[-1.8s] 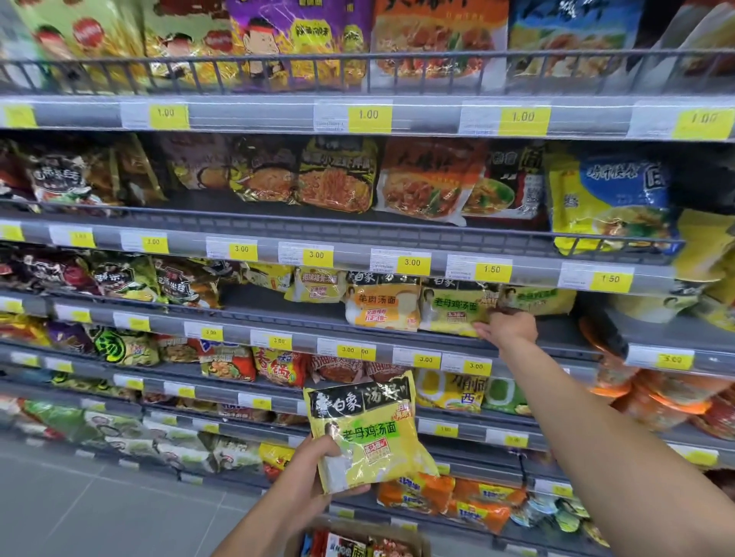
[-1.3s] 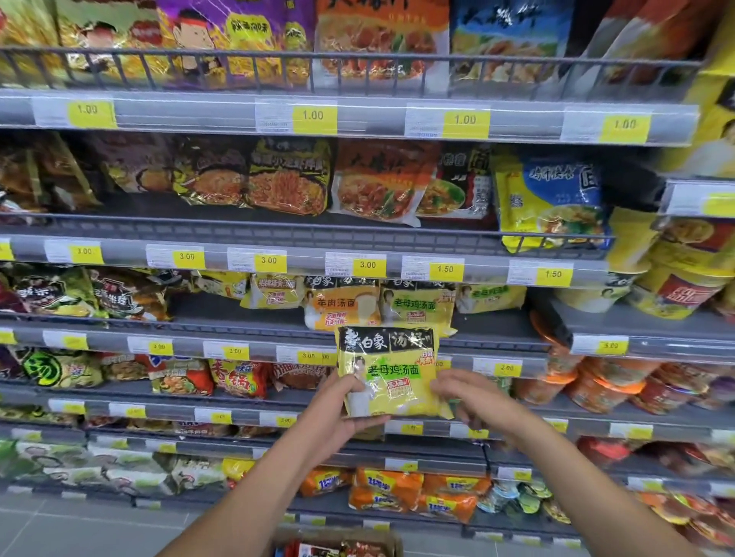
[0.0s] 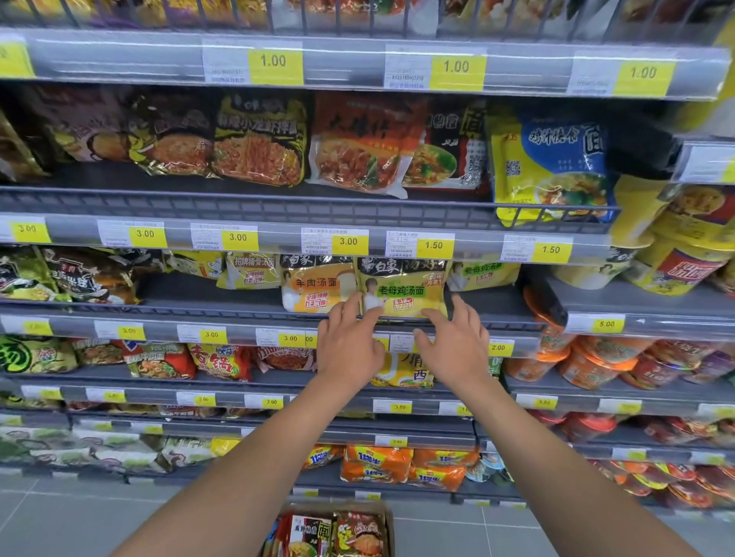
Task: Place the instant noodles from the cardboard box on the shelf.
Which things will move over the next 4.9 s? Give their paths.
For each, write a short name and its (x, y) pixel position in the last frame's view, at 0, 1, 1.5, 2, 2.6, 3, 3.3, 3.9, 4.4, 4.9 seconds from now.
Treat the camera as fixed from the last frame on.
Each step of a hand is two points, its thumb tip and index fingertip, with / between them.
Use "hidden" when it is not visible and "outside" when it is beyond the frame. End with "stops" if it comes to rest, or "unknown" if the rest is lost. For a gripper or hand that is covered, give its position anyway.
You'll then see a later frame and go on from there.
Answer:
yellow bone broth noodle packet: hidden outside outside outside outside outside outside (275, 508) (309, 459) (343, 439)
left hand: (373, 342)/(379, 306) (269, 472)/(273, 437) (248, 545)/(252, 511) outside outside outside outside (252, 507)/(249, 513) (276, 434)/(276, 431) (317, 461)/(312, 412)
right hand: (417, 329)/(424, 311) (352, 463)/(363, 439) (333, 541)/(345, 515) outside outside outside outside (305, 496)/(302, 490) (345, 464)/(355, 440) (390, 435)/(398, 433)

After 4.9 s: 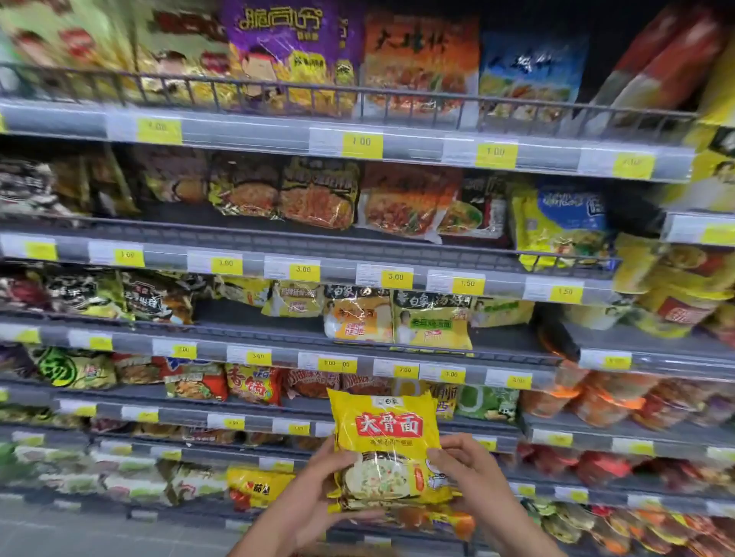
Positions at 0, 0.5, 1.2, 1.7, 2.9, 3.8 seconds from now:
yellow bone broth noodle packet: (388, 448) (261, 400) (196, 347) (217, 292) hidden hidden
yellow bone broth noodle packet: hidden (198, 424) (150, 390) (131, 392) (192, 314) (202, 301)
left hand: (374, 460)/(354, 426) (229, 412)/(215, 392) (131, 367)/(147, 371) (100, 381)/(113, 385) (158, 315)/(170, 315) (173, 343)/(181, 326)
right hand: (429, 446)/(434, 446) (305, 406)/(311, 408) (234, 363)/(234, 370) (248, 299)/(249, 296) (230, 319)/(237, 324) (238, 320)/(261, 310)

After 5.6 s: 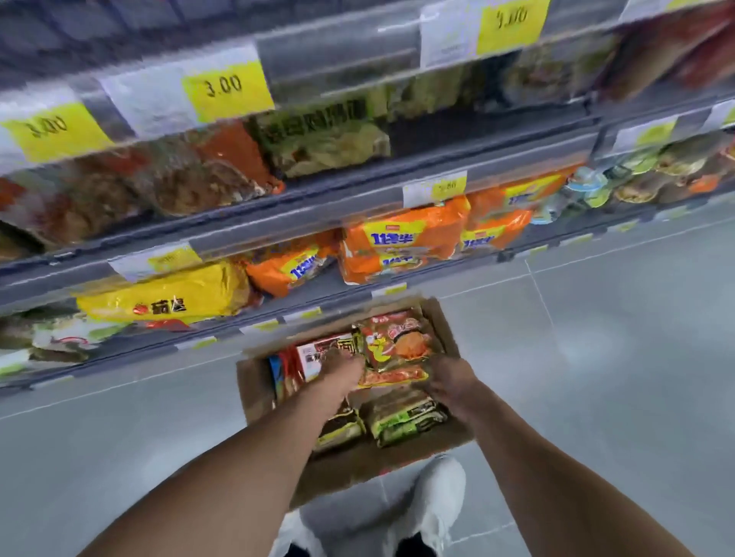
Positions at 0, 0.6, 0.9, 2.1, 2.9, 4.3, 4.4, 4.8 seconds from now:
left hand: (359, 357)/(362, 367) (378, 338)/(371, 344) (374, 353)/(368, 357) unknown
right hand: (428, 361)/(422, 358) (416, 344)/(413, 354) (413, 355)/(411, 359) unknown

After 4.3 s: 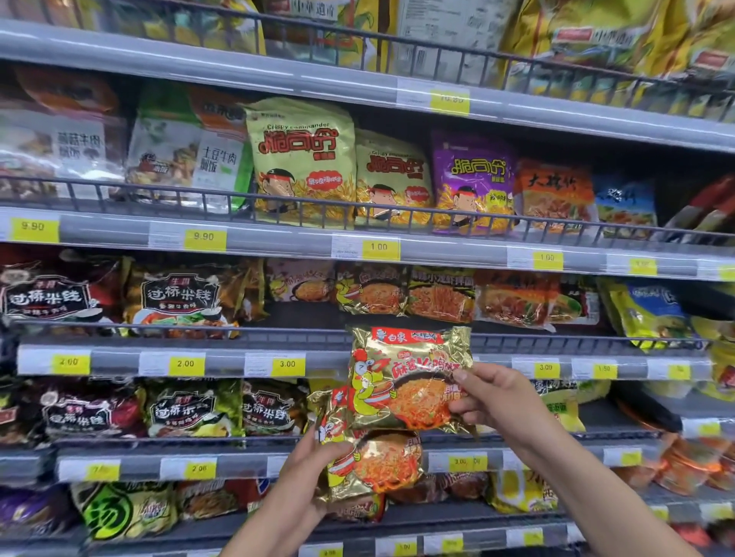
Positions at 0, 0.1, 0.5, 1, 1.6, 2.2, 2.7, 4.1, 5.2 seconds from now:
gold spicy chicken noodle packet: (410, 378) (406, 374) (399, 346) (392, 306) (384, 300) hidden hidden hidden hidden
gold spicy chicken noodle packet: (367, 451) (364, 455) (354, 452) (352, 446) (368, 413) (393, 316) (388, 299) (406, 301) hidden
left hand: (358, 442)/(334, 411) (350, 441)/(321, 415) (341, 446)/(302, 414) (344, 447)/(316, 414) (353, 434)/(338, 402) (380, 327)/(371, 315) (361, 320)/(362, 323) (441, 390)/(409, 349) outside
right hand: (453, 372)/(450, 376) (450, 369)/(446, 371) (438, 342)/(435, 343) (429, 300)/(434, 299) (419, 299)/(428, 301) (415, 354)/(414, 334) (407, 323)/(407, 319) (448, 393)/(454, 347) outside

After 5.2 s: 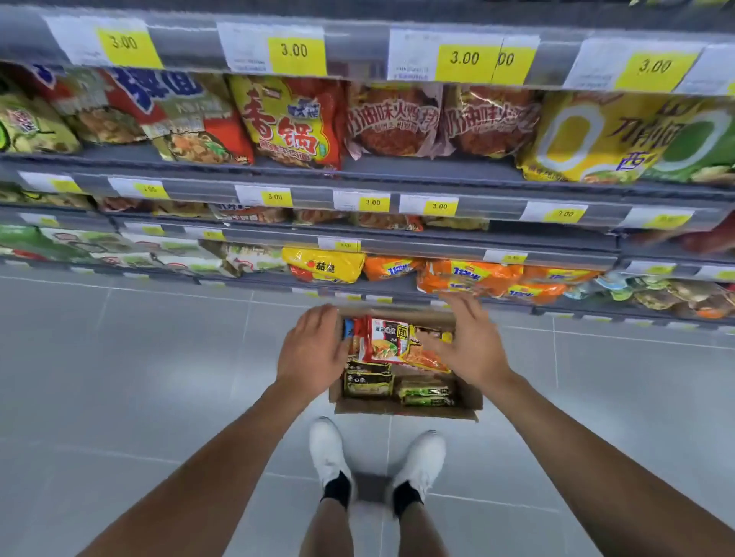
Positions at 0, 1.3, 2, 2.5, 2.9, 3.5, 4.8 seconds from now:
red and white spicy noodle packet: (388, 341) (389, 341) (395, 343) (379, 346) (378, 348) (379, 326) hidden
left hand: (344, 343)/(336, 311) (387, 337)/(375, 335) (391, 345)/(381, 337) (373, 348)/(367, 343) (373, 347)/(364, 341) (362, 329)/(366, 317) unknown
right hand: (417, 332)/(440, 297) (399, 345)/(403, 340) (410, 345)/(408, 341) (393, 343)/(393, 345) (394, 350)/(393, 352) (404, 334)/(408, 324) unknown

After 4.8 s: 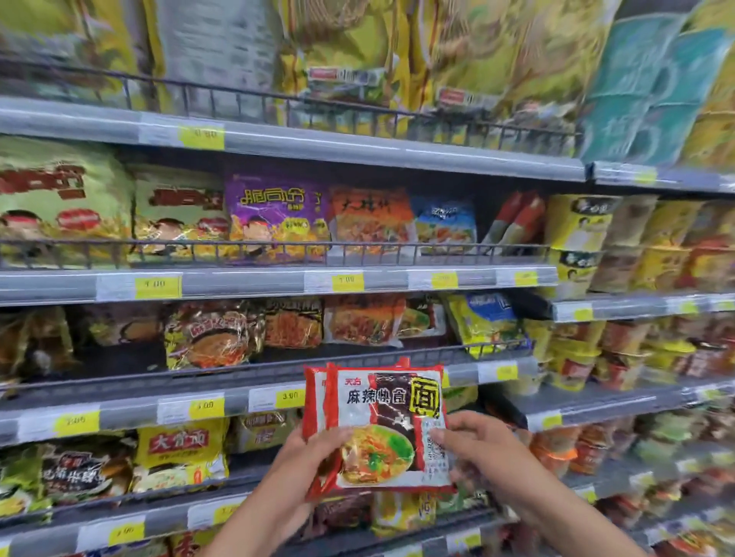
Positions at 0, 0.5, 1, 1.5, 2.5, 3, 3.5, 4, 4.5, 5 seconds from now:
red and white spicy noodle packet: (388, 427) (456, 360) (430, 314) (455, 304) hidden hidden hidden hidden hidden hidden
red and white spicy noodle packet: (318, 428) (406, 421) (396, 422) (409, 355) (421, 323) (425, 327) (425, 327) (425, 327) (425, 327) hidden
left hand: (367, 438)/(352, 420) (420, 406)/(393, 411) (413, 452)/(398, 428) (428, 376)/(416, 360) (430, 337)/(422, 331) (432, 348)/(417, 331) (423, 372)/(398, 338) (344, 450)/(321, 406) outside outside
right hand: (428, 433)/(435, 436) (486, 362)/(491, 365) (454, 311)/(463, 323) (466, 345)/(466, 324) (466, 339)/(457, 331) (470, 345)/(462, 342) (432, 374)/(441, 330) (348, 453)/(373, 387) outside/(324, 526) outside

